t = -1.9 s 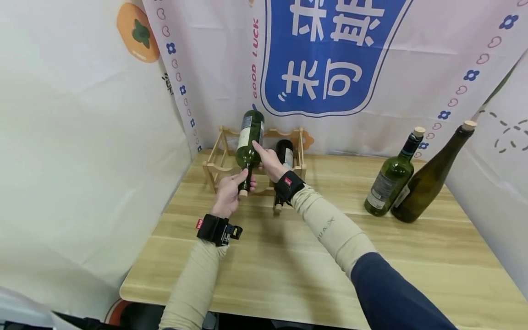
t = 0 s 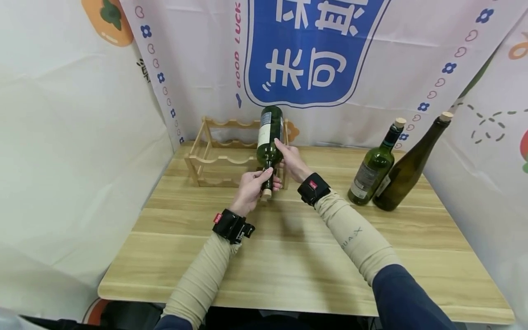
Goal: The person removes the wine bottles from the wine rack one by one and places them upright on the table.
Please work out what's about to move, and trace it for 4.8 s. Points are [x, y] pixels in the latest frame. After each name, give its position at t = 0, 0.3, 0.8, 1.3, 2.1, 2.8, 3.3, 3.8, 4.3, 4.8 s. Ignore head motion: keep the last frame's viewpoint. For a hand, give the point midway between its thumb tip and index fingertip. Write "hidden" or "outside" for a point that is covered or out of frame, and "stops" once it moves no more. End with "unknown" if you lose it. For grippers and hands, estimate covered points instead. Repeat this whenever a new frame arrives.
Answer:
green wine bottle with white and blue label: [269, 146] [273, 145] [283, 145] [289, 145] [299, 148] [307, 150] [313, 153] [318, 154] stops
left hand: [267, 171] [271, 171] [280, 172] [287, 173] [296, 176] [304, 179] [309, 181] [313, 182] [315, 182] [312, 177]
right hand: [266, 144] [270, 145] [279, 144] [286, 145] [295, 147] [303, 150] [308, 152] [312, 154] [318, 154] [310, 166]

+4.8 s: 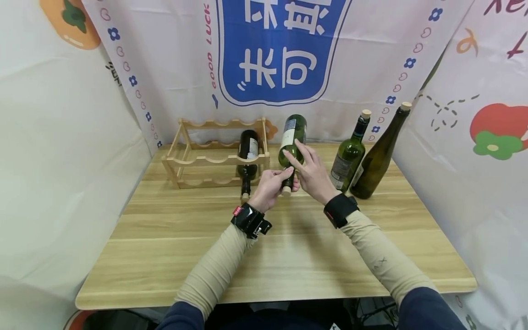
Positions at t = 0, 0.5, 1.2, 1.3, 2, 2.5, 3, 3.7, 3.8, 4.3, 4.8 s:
green wine bottle with white and blue label: [292, 148] [291, 146] [298, 149] [300, 151] [311, 157] [319, 159] [330, 160] [341, 163] [342, 163] [352, 166] [361, 167]
left hand: [288, 171] [283, 166] [288, 157] [290, 159] [298, 171] [306, 174] [316, 175] [327, 177] [329, 178] [337, 180] [345, 182]
right hand: [286, 161] [279, 159] [290, 145] [291, 143] [306, 138] [316, 140] [327, 141] [339, 143] [341, 143] [350, 143] [360, 146]

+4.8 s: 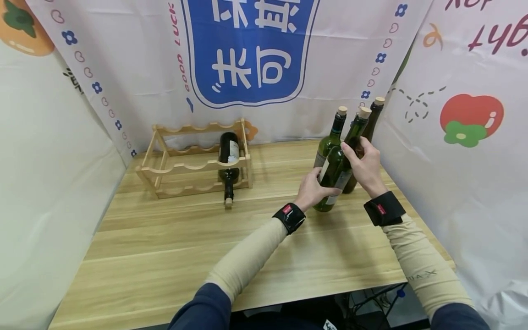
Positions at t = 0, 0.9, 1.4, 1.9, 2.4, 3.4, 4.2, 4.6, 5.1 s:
green wine bottle with white and blue label: [340, 164] [352, 166] [359, 165] [362, 166] [363, 166] [360, 172] [361, 173] stops
left hand: [326, 179] [337, 179] [342, 180] [346, 180] [349, 180] [346, 185] [345, 187] [336, 188] [311, 186]
right hand: [338, 143] [350, 141] [356, 140] [361, 141] [362, 142] [357, 151] [360, 162] [365, 186] [340, 212]

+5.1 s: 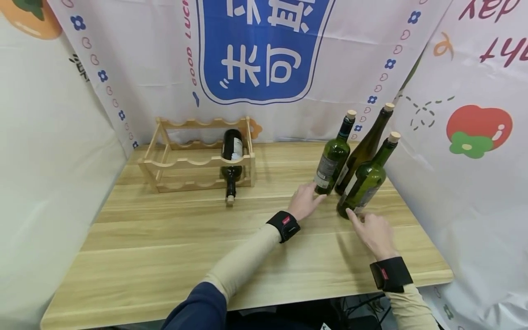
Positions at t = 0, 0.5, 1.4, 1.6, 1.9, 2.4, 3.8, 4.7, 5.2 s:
dark wine bottle with white label: [232, 160] [232, 160] [232, 160] [232, 160] [232, 160] [231, 160] [231, 159] [234, 171] [234, 183]
left hand: [316, 188] [286, 183] [253, 176] [247, 178] [238, 182] [224, 182] [224, 180] [226, 197] [224, 210]
right hand: [345, 216] [310, 192] [285, 176] [277, 174] [256, 169] [234, 160] stops

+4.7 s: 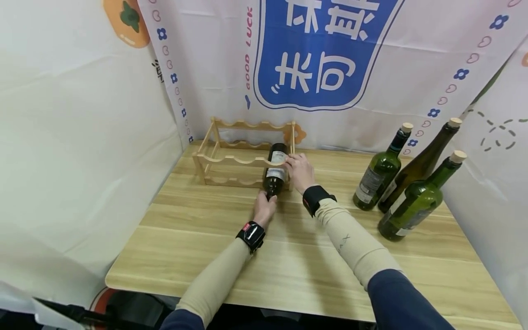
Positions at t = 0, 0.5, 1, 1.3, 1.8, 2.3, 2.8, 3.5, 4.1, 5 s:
dark wine bottle with white label: [276, 171] [275, 184] [271, 194] [269, 200] [266, 205] [267, 211] [269, 212] [273, 198] [287, 185] [313, 181]
left hand: [266, 196] [264, 207] [259, 218] [256, 224] [253, 230] [253, 236] [256, 240] [260, 230] [274, 218] [300, 211]
right hand: [276, 161] [278, 160] [280, 162] [281, 163] [272, 188] [267, 192] [269, 194] [273, 177] [288, 165] [314, 161]

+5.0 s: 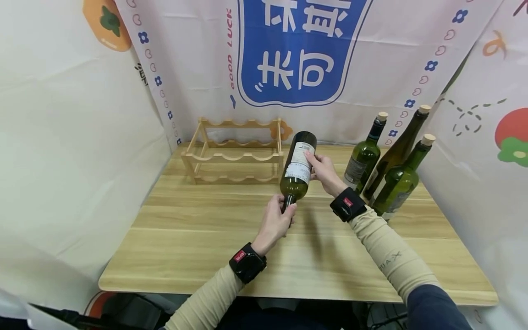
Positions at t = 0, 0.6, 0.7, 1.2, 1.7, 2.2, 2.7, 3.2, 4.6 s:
dark wine bottle with white label: [297, 173] [302, 173] [302, 171] [303, 168] [303, 167] [303, 169] [314, 161] [330, 158] [368, 168]
left hand: [286, 202] [290, 199] [290, 197] [291, 191] [290, 189] [280, 172] [300, 170] [314, 177] [350, 186]
right hand: [298, 155] [303, 156] [305, 156] [288, 187] [283, 183] [294, 174] [309, 150] [329, 136] [369, 145]

